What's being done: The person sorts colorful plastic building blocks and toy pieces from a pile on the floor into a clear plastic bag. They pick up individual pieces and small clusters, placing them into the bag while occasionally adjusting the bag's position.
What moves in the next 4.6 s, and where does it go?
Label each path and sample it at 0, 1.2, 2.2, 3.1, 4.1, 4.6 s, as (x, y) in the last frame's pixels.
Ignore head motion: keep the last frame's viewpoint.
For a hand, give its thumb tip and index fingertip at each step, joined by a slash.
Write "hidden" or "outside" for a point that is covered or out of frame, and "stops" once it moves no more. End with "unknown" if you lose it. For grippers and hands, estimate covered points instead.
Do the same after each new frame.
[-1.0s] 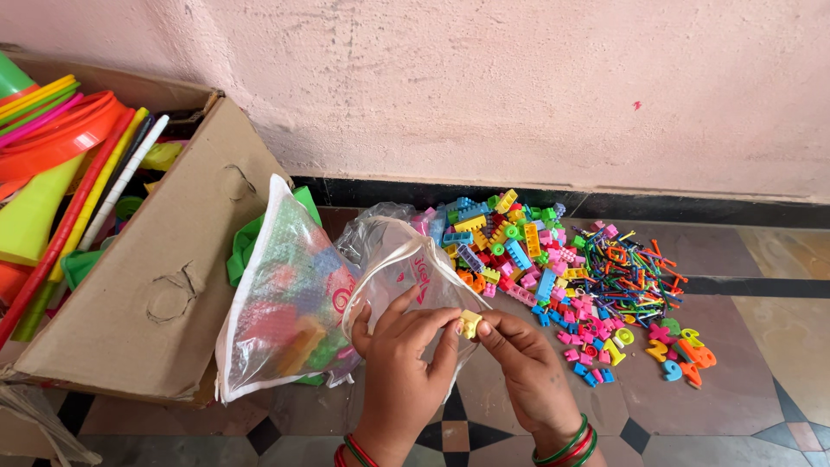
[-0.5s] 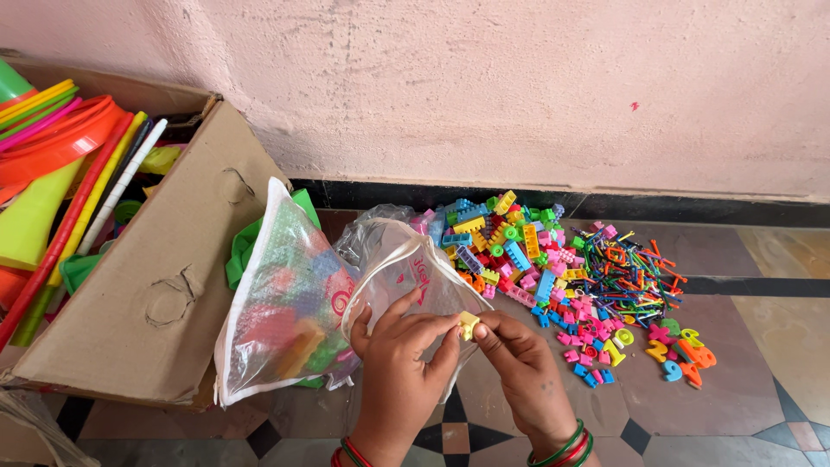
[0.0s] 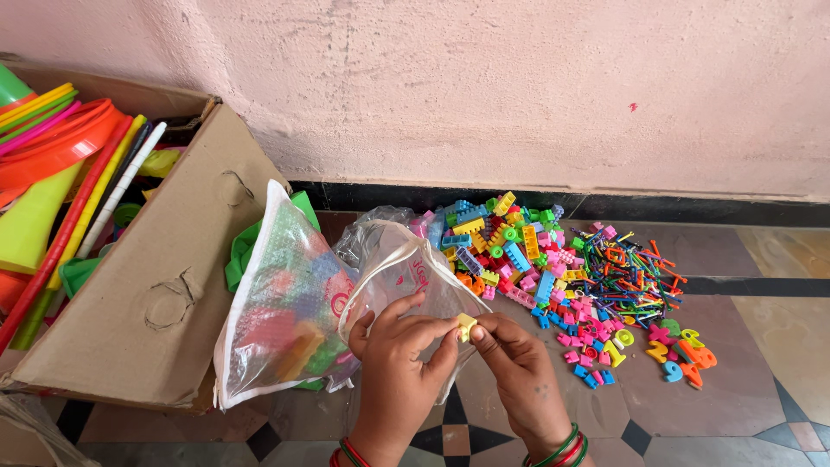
clear zip bag with white trim and red logo: (405, 293) (421, 287) (417, 300) (414, 297) (416, 292) (409, 292)
small pale yellow block: (466, 327) (481, 313) hidden hidden hidden hidden
left hand: (458, 335)/(454, 326) (424, 317)/(423, 303) (403, 310)/(346, 261) (398, 305)/(344, 257) (381, 320)/(355, 251) (383, 322)/(356, 248)
right hand: (476, 332)/(462, 328) (490, 325)/(482, 320) (455, 353)/(474, 314) (475, 331)/(483, 304) (508, 290)/(511, 270) (472, 314)/(474, 285)

